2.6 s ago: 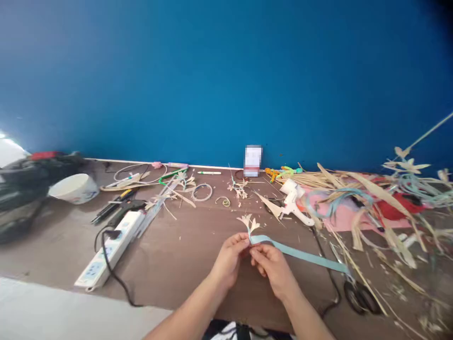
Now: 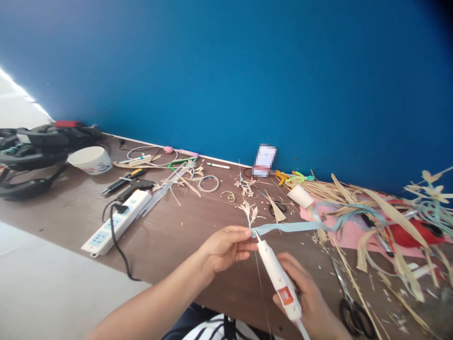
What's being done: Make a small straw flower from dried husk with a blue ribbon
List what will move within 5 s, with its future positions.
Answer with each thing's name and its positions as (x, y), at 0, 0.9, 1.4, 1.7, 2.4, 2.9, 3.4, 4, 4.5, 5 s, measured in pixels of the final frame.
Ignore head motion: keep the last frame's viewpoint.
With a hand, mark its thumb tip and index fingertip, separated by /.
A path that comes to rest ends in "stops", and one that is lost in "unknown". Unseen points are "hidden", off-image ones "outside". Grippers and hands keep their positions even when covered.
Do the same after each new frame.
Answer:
straw flower with blue ribbon: (249, 216) (250, 219) (251, 219) (250, 219) (250, 219) (250, 217) (221, 197) (149, 160) (259, 212) (256, 217)
white hot glue gun: (278, 278) (278, 285) (286, 279) (287, 277) (295, 279) (287, 279) (311, 215) (302, 211) stops
left hand: (253, 232)/(255, 233) (253, 234)/(256, 236) (256, 236)/(258, 238) (254, 236)/(257, 237) (253, 235)/(256, 236) (253, 232)/(255, 234) (223, 210)/(223, 210) (160, 176)/(159, 177) (263, 225)/(263, 230) (260, 228)/(262, 231)
right hand: (276, 291)/(273, 280) (279, 298)/(277, 294) (281, 290)/(278, 290) (284, 289)/(273, 275) (293, 296)/(274, 274) (288, 293)/(274, 280) (315, 227)/(316, 215) (306, 223)/(306, 212) (274, 246)/(268, 248) (262, 233)/(263, 234)

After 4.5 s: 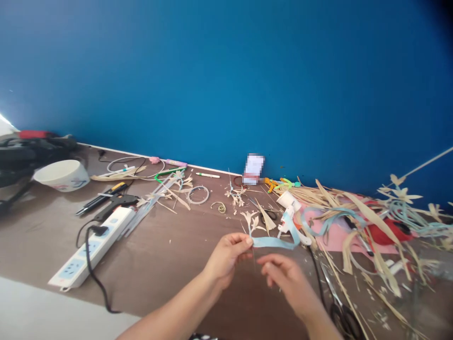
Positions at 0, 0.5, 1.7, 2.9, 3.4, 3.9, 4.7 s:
straw flower with blue ribbon: (250, 226) (246, 230) (244, 233) (237, 228) (236, 227) (216, 230) (172, 174)
left hand: (254, 239)/(254, 245) (252, 242)/(253, 244) (251, 244)/(253, 248) (243, 237)/(245, 241) (242, 241)/(242, 244) (213, 236)/(216, 240) (177, 179)/(175, 181)
right hand: (265, 259)/(260, 262) (253, 246)/(254, 247) (250, 248)/(251, 250) (245, 248)/(249, 249) (245, 249)/(244, 248) (262, 234)/(261, 233) (245, 266)/(240, 267)

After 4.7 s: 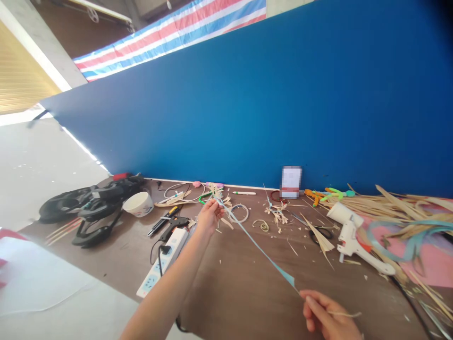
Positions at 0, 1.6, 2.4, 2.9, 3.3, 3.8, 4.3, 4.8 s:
straw flower with blue ribbon: (218, 196) (235, 202) (238, 206) stops
tapered dried husk piece: (322, 241) (322, 241) (313, 234) (309, 272) (304, 277) (311, 285) (310, 285) (307, 291)
left hand: (220, 201)/(218, 202) (233, 210)/(231, 207) (264, 235)/(262, 231) (307, 262)/(307, 275) (299, 265)/(300, 279) (306, 275)/(305, 293) (321, 285)/(310, 285) (295, 264)/(297, 281)
right hand: (306, 296)/(300, 297) (434, 262)/outside (324, 244)/(323, 245) (315, 275)/(318, 290) (313, 282)/(316, 299) (311, 285)/(317, 296) (311, 285)/(316, 297) (312, 289)/(315, 302)

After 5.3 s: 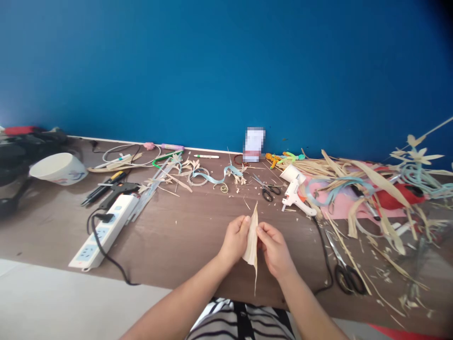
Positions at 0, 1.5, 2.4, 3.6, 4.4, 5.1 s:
tapered dried husk piece: (252, 240) (252, 229) (255, 226) (250, 234) (258, 243) (251, 231)
left hand: (250, 217)/(248, 231) (249, 219)/(249, 232) (252, 228)/(251, 235) (247, 216)/(248, 233) (256, 222)/(259, 239) (255, 223)/(250, 230)

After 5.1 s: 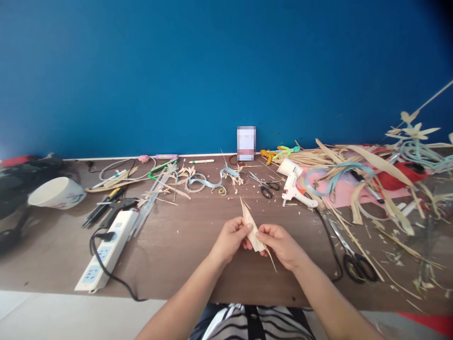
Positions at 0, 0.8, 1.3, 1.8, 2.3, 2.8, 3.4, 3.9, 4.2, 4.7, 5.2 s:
tapered dried husk piece: (253, 231) (251, 230) (251, 229) (250, 229) (251, 227) (248, 227) (246, 226) (244, 228) (244, 226) (246, 234) (246, 236)
left hand: (255, 223)/(252, 230) (249, 230)/(247, 236) (249, 232)/(247, 228) (251, 231)/(249, 235) (253, 232)/(251, 234) (253, 230)/(251, 228) (252, 228)/(249, 232) (252, 230)/(249, 234) (250, 227)/(247, 233) (244, 221)/(239, 226) (238, 213)/(237, 228)
right hand: (255, 232)/(260, 242) (258, 231)/(259, 235) (256, 232)/(256, 236) (257, 231)/(257, 237) (256, 231)/(256, 234) (253, 231)/(254, 235) (250, 233)/(256, 243) (249, 235)/(254, 246) (247, 237)/(254, 245) (249, 241)/(256, 250) (249, 243)/(257, 250)

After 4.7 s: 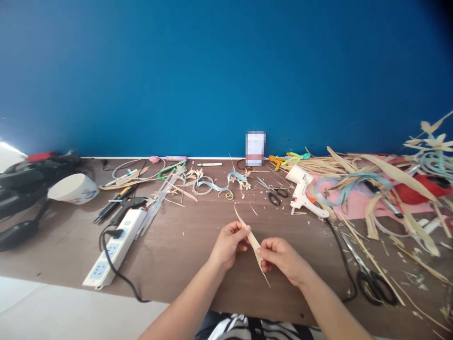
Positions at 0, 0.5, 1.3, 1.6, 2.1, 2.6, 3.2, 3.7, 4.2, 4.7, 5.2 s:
tapered dried husk piece: (253, 242) (253, 243) (250, 235) (248, 234) (247, 235) (243, 233) (240, 235) (237, 234) (238, 232) (243, 238) (246, 234)
left hand: (251, 228)/(246, 233) (245, 219)/(244, 235) (256, 231)/(258, 241) (259, 239)/(260, 240) (250, 233)/(253, 235) (247, 233)/(250, 234) (240, 236)/(248, 237) (249, 239)/(246, 237) (248, 237)/(244, 234) (243, 228)/(244, 235) (258, 241)/(258, 251)
right hand: (256, 249)/(263, 259) (256, 251)/(264, 260) (259, 245)/(264, 253) (259, 243)/(261, 250) (262, 245)/(257, 248) (261, 250)/(252, 251) (259, 255)/(250, 258) (259, 252)/(247, 253) (252, 247)/(252, 251) (253, 252)/(259, 261) (267, 249)/(267, 258)

